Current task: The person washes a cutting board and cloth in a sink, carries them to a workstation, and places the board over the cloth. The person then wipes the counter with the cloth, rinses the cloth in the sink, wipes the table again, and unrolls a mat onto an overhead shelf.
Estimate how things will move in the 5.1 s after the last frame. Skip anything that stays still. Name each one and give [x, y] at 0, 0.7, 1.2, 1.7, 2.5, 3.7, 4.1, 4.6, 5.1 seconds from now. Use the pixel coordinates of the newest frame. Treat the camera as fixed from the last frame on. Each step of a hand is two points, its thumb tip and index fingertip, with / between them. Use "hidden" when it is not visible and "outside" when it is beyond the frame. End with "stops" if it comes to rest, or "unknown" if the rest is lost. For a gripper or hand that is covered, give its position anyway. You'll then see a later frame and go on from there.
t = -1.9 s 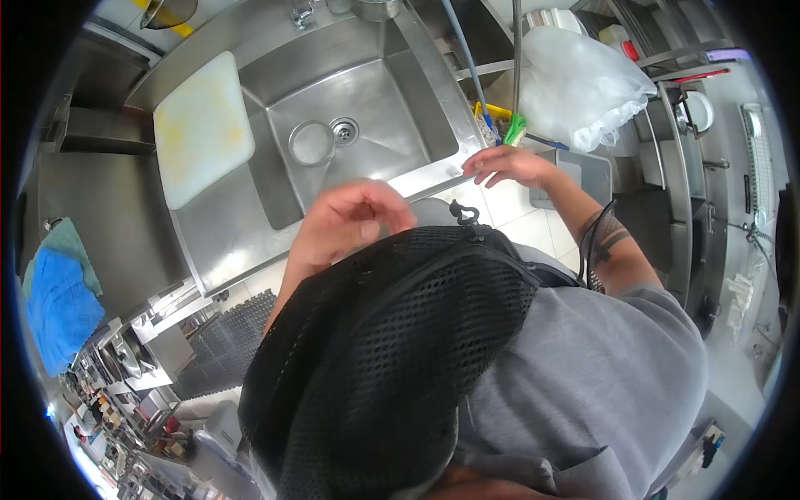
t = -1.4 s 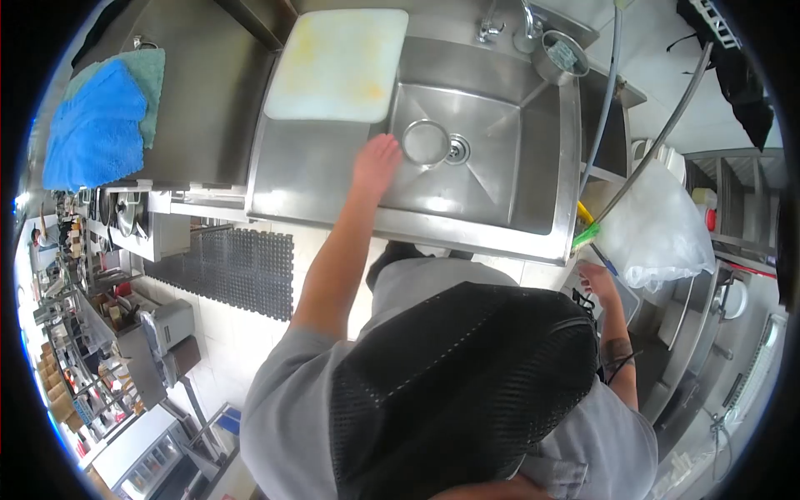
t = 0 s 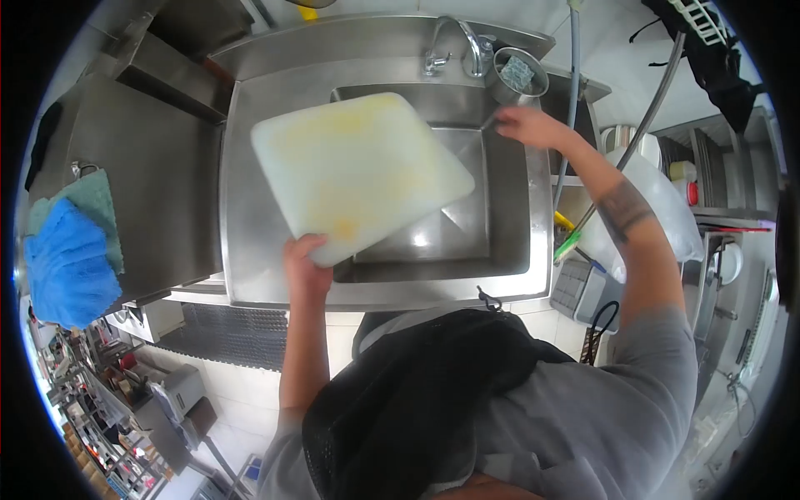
white cutting board with yellow stains: [356, 169] [420, 153] [425, 152] stops
blue-green scrubbing pad: [518, 74] [518, 74] [509, 74] [521, 69] [442, 127] [413, 123] [414, 114] [471, 148] [457, 133]
left hand: [319, 240]/[320, 224] [405, 193]/[408, 187] [414, 192]/[413, 186] [404, 178]/[409, 184] [408, 184]/[417, 187] [404, 183]/[412, 188] [407, 183]/[412, 187] stops
right hand: [502, 131]/[501, 120] [435, 97]/[440, 89] [512, 72]/[499, 62] [517, 76]/[516, 64] [438, 130]/[443, 122] [412, 125]/[412, 117] [411, 121]/[411, 111] [463, 136]/[469, 134] [453, 133]/[458, 129]

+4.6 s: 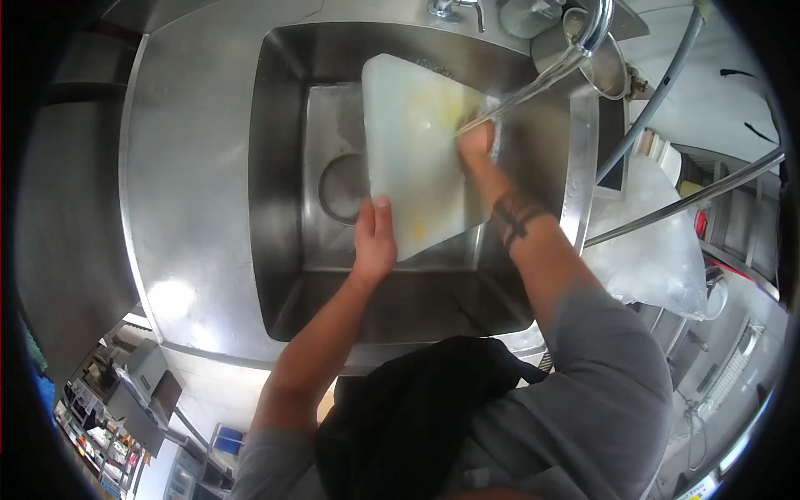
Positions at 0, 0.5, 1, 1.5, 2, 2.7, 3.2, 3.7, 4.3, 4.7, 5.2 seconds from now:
blue-green scrubbing pad: [476, 127] [462, 107] [416, 118] [358, 177] [434, 143] [424, 246] [425, 227] [426, 190] [479, 162] [425, 93] [428, 60]
left hand: [382, 196]/[390, 193] [384, 200]/[390, 194] [387, 206]/[392, 206] [360, 197]/[386, 189] [369, 196]/[399, 188] [364, 196]/[397, 182] [359, 197]/[399, 185] [373, 198]/[404, 192] [375, 192]/[395, 186] [373, 196]/[398, 189] [382, 198]/[399, 192]
right hand: [469, 111]/[477, 109] [457, 106]/[464, 100] [412, 124]/[418, 112] [371, 186]/[371, 168] [432, 154]/[441, 145] [424, 257]/[425, 241] [431, 236]/[431, 222] [423, 206]/[425, 189] [476, 162]/[480, 165] [421, 102]/[429, 89] [429, 74]/[436, 64]

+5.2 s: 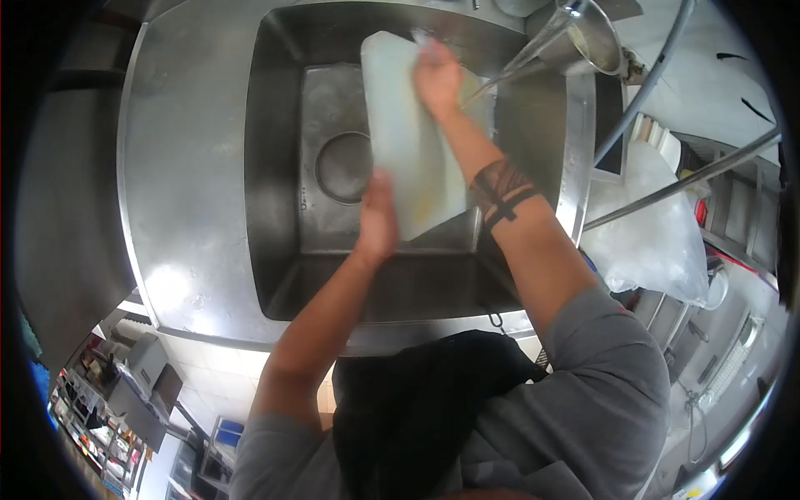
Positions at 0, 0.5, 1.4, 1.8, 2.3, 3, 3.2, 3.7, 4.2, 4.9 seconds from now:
white cutting board with yellow stains: [420, 137] [454, 126] [480, 135] [479, 133] [468, 130] [468, 139] [472, 133] [481, 134] [473, 133] [471, 133]
blue-green scrubbing pad: [424, 40] [597, 8] [588, 30] stops
left hand: [379, 172]/[396, 167] [426, 158]/[421, 146] [477, 41]/[494, 44] [451, 45]/[462, 57] [434, 50]/[458, 72] [470, 87]/[457, 90] [457, 76]/[451, 74] [473, 58]/[475, 57] [456, 46]/[461, 64] [474, 68]/[464, 80]
right hand: [425, 53]/[432, 44] [611, 15]/[613, 7] [485, 52]/[463, 59] [499, 75]/[482, 81] [475, 74]/[462, 80] [488, 31]/[473, 29] [491, 52]/[478, 59] [476, 61]/[473, 73] [492, 74]/[479, 74] [490, 36]/[476, 38]

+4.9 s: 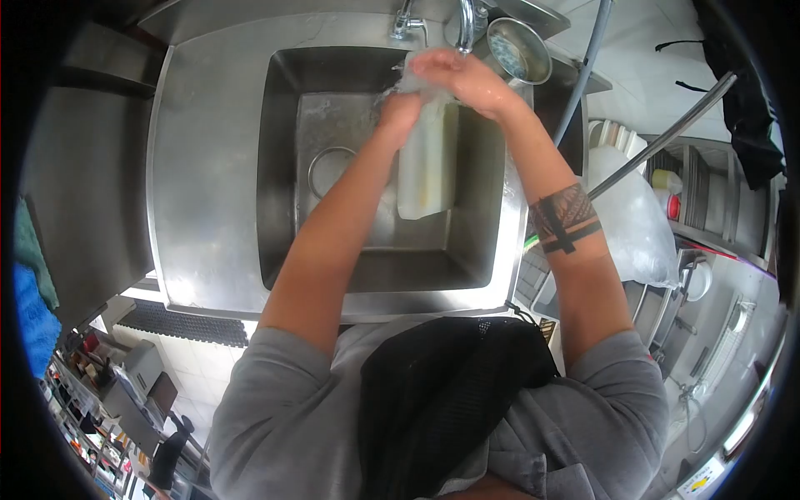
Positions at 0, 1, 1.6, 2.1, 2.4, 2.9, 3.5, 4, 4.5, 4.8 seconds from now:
white cutting board with yellow stains: [428, 144] [375, 183] [240, 344] [186, 377] [163, 341] [187, 192] [192, 187] [125, 361] stops
left hand: [427, 93]/[422, 103] [371, 186]/[363, 163] [235, 412]/[212, 384] [266, 411]/[255, 406] [365, 447]/[366, 448] [251, 402]/[251, 400] [215, 403]/[212, 401] [163, 392]/[164, 391] [138, 396]/[142, 395] [145, 417]/[147, 417]
right hand: [421, 73]/[416, 74] outside [290, 282]/[253, 239] [158, 391]/[136, 375] [127, 350]/[106, 326] [156, 167]/[163, 143] [194, 193]/[196, 178] [151, 377]/[149, 370] [130, 350]/[129, 343] [118, 353]/[117, 348]

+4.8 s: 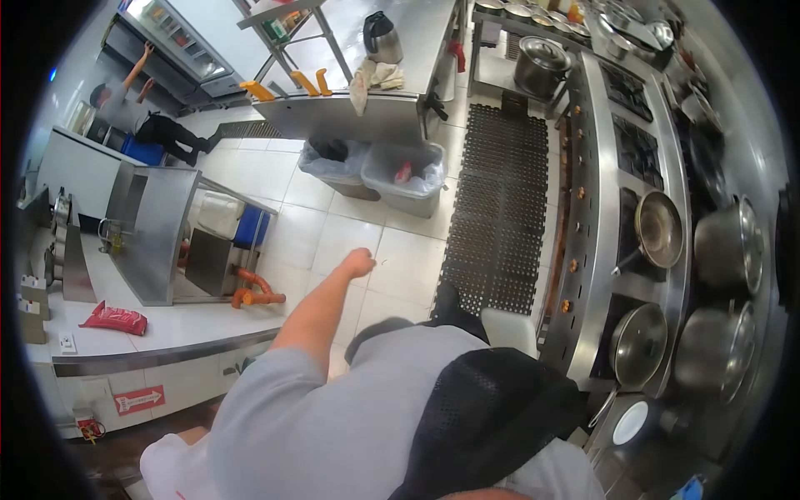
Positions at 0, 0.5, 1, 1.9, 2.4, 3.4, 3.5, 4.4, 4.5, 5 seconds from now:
white cutting board with yellow stains: [510, 335] [521, 229] [506, 248] [408, 172] [272, 122] [290, 30] [308, 24] [349, 4] stops
folded off-white cloth: [388, 77] [388, 77] [397, 75] [253, 203] [222, 202] [197, 123] [201, 114] [260, 20] [264, 13] outside
left hand: [373, 264]/[368, 259] [373, 154]/[376, 155] [392, 79]/[389, 84] [237, 207]/[237, 205] [207, 205]/[210, 203] [189, 121]/[192, 120] [193, 112]/[196, 111] [257, 14]/[259, 14] [263, 7]/[265, 7] outside
right hand: [528, 367]/[532, 360] [532, 236]/[535, 225] [527, 263]/[530, 259] [403, 148]/[409, 142] [235, 106]/[239, 99] [260, 11]/[266, 10] [281, 6]/[289, 5] [287, 4]/[293, 4] [273, 4]/[278, 2] outside

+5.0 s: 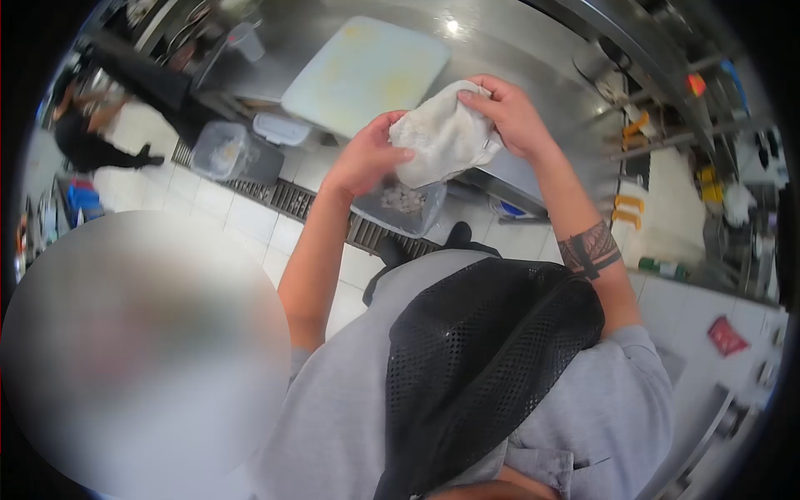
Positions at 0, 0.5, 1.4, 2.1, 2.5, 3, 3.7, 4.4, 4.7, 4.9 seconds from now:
folded off-white cloth: [444, 134] [498, 139] [540, 158] [545, 154] [544, 155] [538, 156] [480, 36] stops
crumpled beige cloth: [609, 94] [609, 94] [609, 94] [609, 94] [609, 94] [609, 94] [609, 94] [588, 99] [542, 139] [540, 143]
left hand: [413, 150]/[416, 118] [480, 116]/[484, 100] [516, 147]/[512, 126] [373, 124]/[384, 135] [373, 130]/[383, 144] [433, 165]/[432, 172] [428, 242]/[424, 248] [467, 201]/[459, 203] [518, 159]/[516, 139] [514, 156]/[514, 146]
right hand: [464, 94]/[457, 88] [543, 128]/[539, 122] [575, 170]/[575, 158] [530, 173]/[528, 166] [538, 165]/[539, 157] [528, 167]/[535, 142] [481, 33]/[481, 23] [578, 110]/[579, 106] [546, 165]/[543, 146] [566, 151]/[565, 137]

